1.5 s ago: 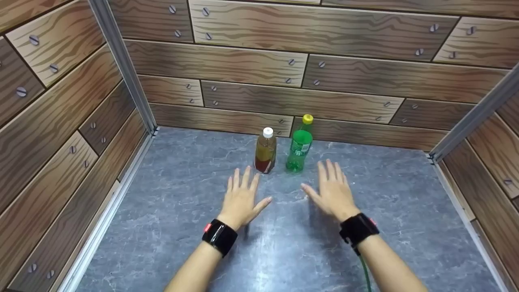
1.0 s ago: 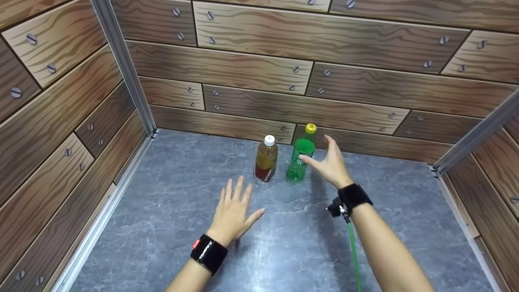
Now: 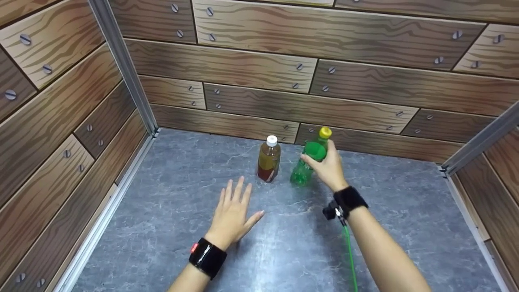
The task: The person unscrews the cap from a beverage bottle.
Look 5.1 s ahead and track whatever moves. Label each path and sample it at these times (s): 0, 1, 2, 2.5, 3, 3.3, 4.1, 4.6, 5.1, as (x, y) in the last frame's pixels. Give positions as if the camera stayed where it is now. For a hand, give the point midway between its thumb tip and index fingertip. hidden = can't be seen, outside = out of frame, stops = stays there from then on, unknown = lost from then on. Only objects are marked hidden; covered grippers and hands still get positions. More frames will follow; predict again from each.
green plastic soda bottle: (311, 161) (280, 216) (256, 217) stops
yellow bottle cap: (325, 132) (303, 199) (296, 201) (300, 201) (302, 206) (303, 210) (304, 208) (305, 213) (305, 213)
left hand: (265, 200) (290, 208) (279, 213) (283, 211) (284, 213) (285, 216) stops
right hand: (316, 152) (280, 212) (310, 201) (305, 205) (307, 211) (308, 214) stops

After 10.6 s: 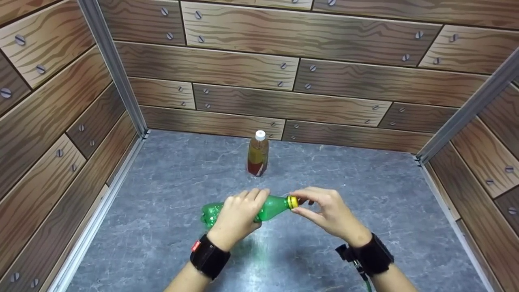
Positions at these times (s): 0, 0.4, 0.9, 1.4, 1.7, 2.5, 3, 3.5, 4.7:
yellow bottle cap: (294, 202) (294, 202) (294, 203) (295, 205) (294, 203) (294, 205) (293, 204) (293, 204) (296, 242)
right hand: (297, 205) (298, 201) (299, 206) (300, 208) (301, 202) (298, 208) (303, 200) (296, 209) (300, 246)

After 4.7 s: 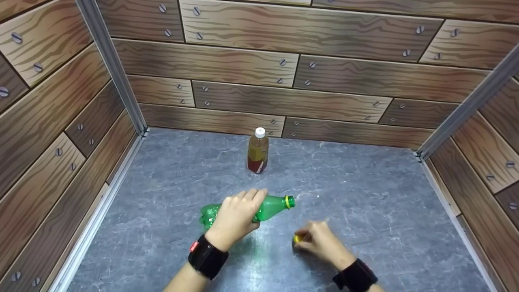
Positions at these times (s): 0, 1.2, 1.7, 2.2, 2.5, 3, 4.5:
green plastic soda bottle: (247, 210) (302, 165) (319, 152) stops
left hand: (270, 209) (320, 162) (334, 148) (332, 149) (331, 148) (318, 154) (269, 145)

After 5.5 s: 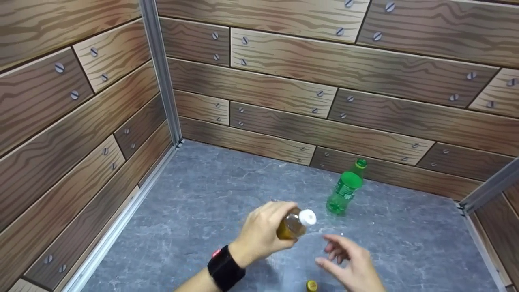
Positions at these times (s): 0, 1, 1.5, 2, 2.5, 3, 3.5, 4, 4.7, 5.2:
tea bottle with gold and red label: (284, 228) (277, 234) (277, 232) (274, 235) (271, 229) stops
white bottle cap: (307, 217) (313, 237) (314, 239) (310, 242) (309, 234) (309, 232) (308, 238) (311, 232) stops
left hand: (303, 223) (297, 234) (299, 235) (295, 242) (292, 233) stops
right hand: (323, 248) (316, 238) (317, 240) (315, 244) (317, 237) (315, 237) (315, 242) (316, 235) (316, 240) (318, 234)

